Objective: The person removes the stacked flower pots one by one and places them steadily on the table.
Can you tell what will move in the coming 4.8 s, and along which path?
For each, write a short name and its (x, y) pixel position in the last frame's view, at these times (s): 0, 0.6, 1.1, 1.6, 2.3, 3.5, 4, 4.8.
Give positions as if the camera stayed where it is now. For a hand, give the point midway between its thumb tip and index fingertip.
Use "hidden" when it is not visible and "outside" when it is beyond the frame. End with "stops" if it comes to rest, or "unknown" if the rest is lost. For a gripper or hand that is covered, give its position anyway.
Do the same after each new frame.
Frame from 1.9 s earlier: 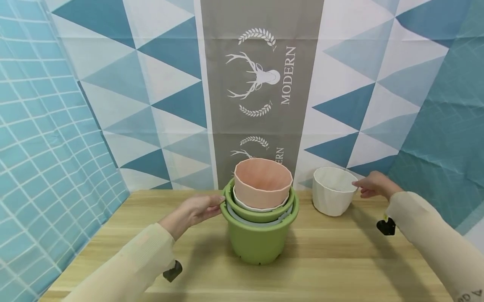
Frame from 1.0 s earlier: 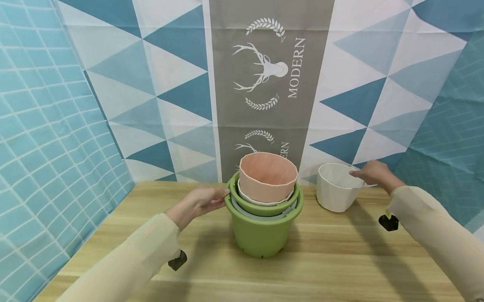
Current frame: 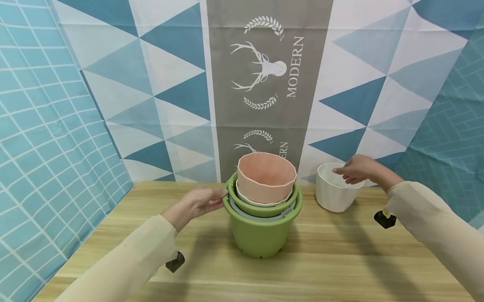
pink flower pot: (266, 177) (266, 177) (266, 177) (266, 177) (266, 178) (268, 175) (270, 173) (274, 169)
right hand: (335, 174) (320, 174) (307, 167) (290, 173) (285, 182) (286, 181) (289, 176) (294, 179)

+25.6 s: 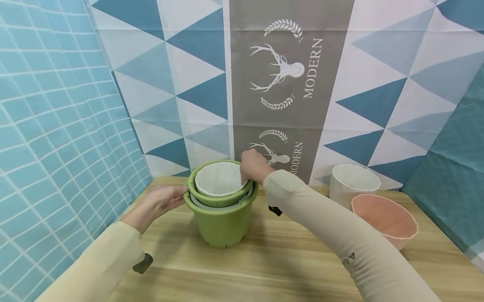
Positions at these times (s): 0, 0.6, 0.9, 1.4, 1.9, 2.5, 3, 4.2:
white ribbed flower pot: (221, 180) (221, 178) (222, 177) (224, 172) (225, 170) (225, 169) (224, 169) (226, 164)
right hand: (240, 176) (243, 175) (245, 174) (246, 172) (250, 171) stops

